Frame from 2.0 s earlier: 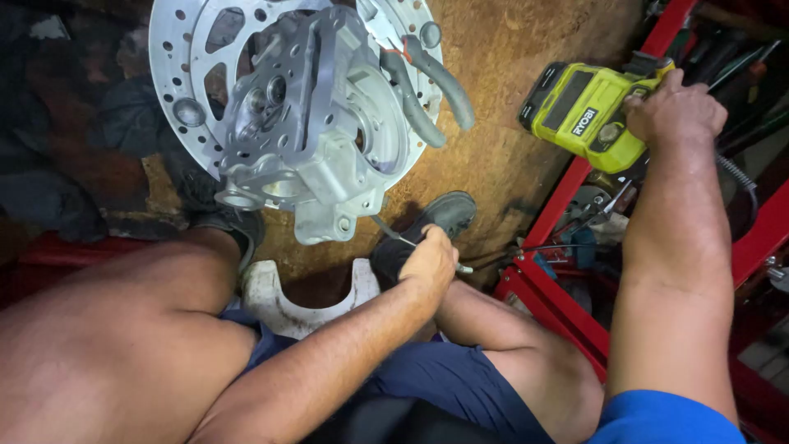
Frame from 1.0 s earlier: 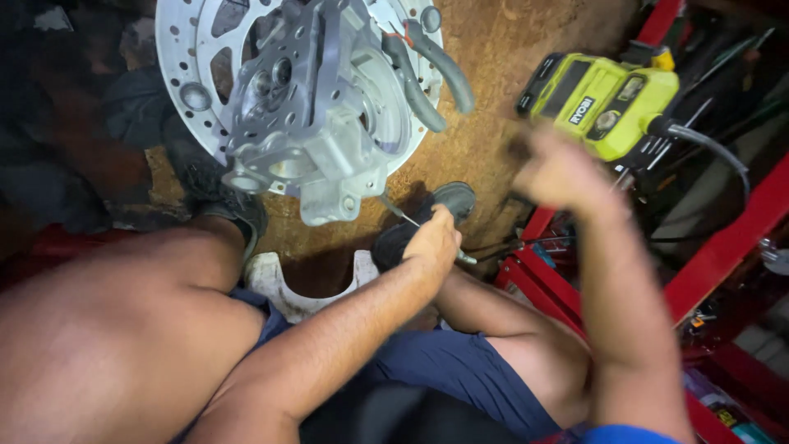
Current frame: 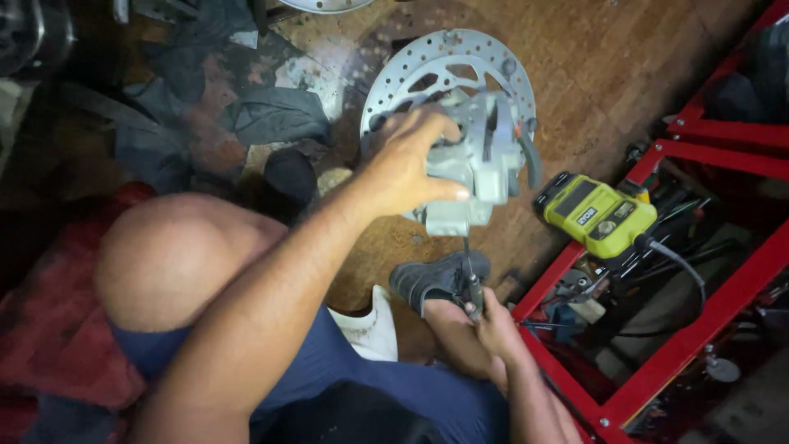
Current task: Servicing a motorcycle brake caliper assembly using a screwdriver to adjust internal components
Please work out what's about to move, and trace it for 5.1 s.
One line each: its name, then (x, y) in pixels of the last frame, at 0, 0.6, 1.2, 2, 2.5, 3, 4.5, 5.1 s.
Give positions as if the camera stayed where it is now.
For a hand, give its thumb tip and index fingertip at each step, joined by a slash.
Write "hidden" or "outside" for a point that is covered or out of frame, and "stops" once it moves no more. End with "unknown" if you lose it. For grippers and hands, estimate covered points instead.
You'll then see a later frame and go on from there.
grey cast aluminium housing: (459, 158) (471, 157) (465, 161) (463, 159) (471, 164) stops
right hand: (470, 307)/(472, 295) (475, 302)/(483, 302) (469, 299)/(475, 294) (471, 307)/(471, 291) (458, 300)/(465, 291) (454, 298)/(462, 292) (459, 301)/(467, 293) (460, 294)/(469, 287)

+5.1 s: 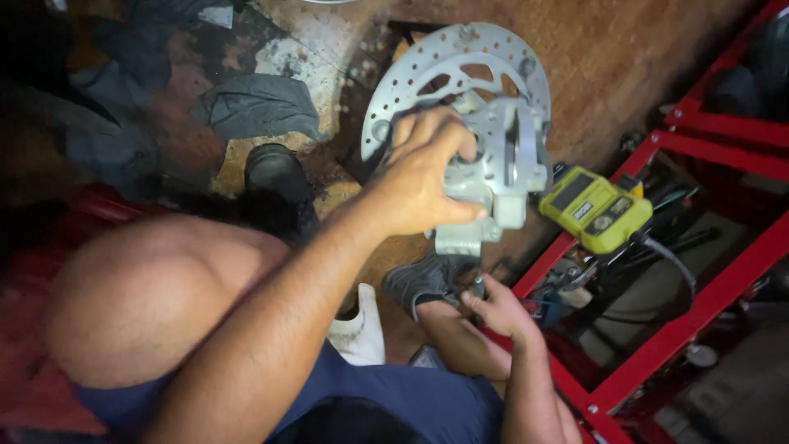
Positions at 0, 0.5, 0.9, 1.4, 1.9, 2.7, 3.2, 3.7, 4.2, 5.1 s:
grey cast aluminium housing: (486, 170) (491, 181) (499, 196) stops
left hand: (477, 217)/(463, 157) (475, 209)/(476, 159) stops
right hand: (461, 295)/(469, 287) (473, 301)/(478, 287) (479, 309)/(487, 306) (480, 310)/(490, 310) (479, 307)/(488, 306) stops

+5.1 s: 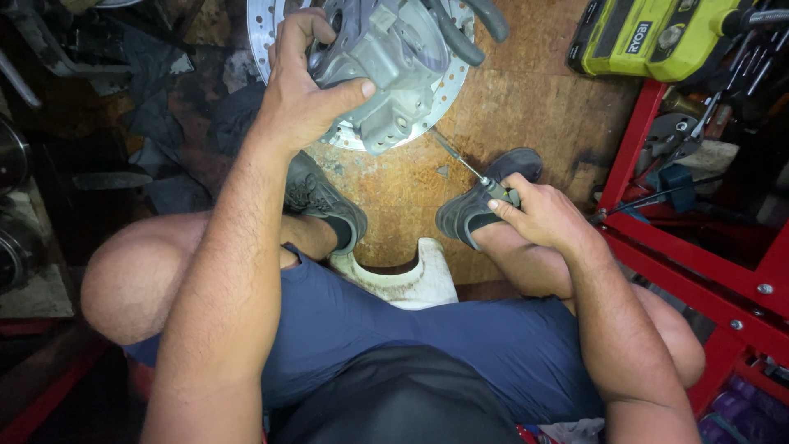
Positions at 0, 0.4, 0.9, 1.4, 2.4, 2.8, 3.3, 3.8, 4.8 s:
grey cast aluminium housing: (380, 69) (379, 67) (379, 68) (379, 69) (379, 66) (378, 62) (379, 62) (357, 54) (334, 40)

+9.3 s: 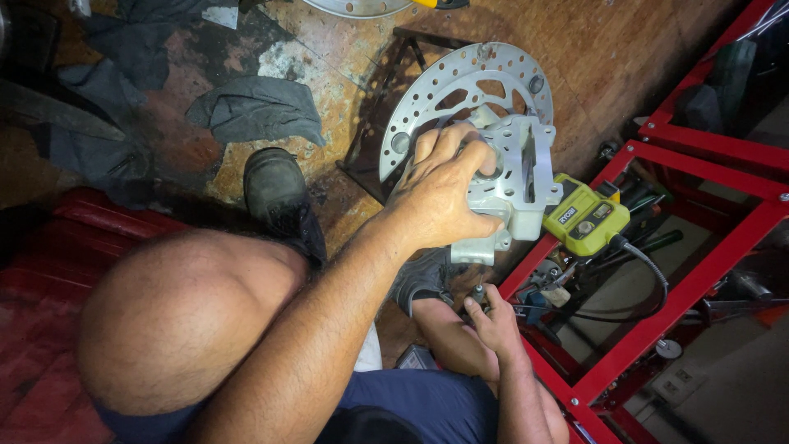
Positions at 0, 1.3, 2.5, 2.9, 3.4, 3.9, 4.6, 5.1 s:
rotary tool handpiece with long bit: (480, 297) (479, 297) (478, 296) (478, 295) (478, 296) (479, 296) (474, 293) (494, 315)
grey cast aluminium housing: (503, 184) (502, 184) (500, 184) (501, 184) (501, 185) (501, 186) (512, 212) (517, 225)
left hand: (494, 225)/(486, 172) (497, 225)/(485, 172) (495, 224)/(483, 173) (496, 225)/(483, 173) (497, 226)/(485, 173) (496, 228)/(482, 171) (490, 231)/(496, 185) (504, 242)/(505, 193)
right hand: (468, 301)/(475, 293) (468, 298)/(475, 291) (467, 300)/(475, 293) (468, 299)/(474, 292) (467, 300)/(474, 292) (463, 298)/(472, 295) (466, 302)/(474, 299) (490, 326)/(496, 323)

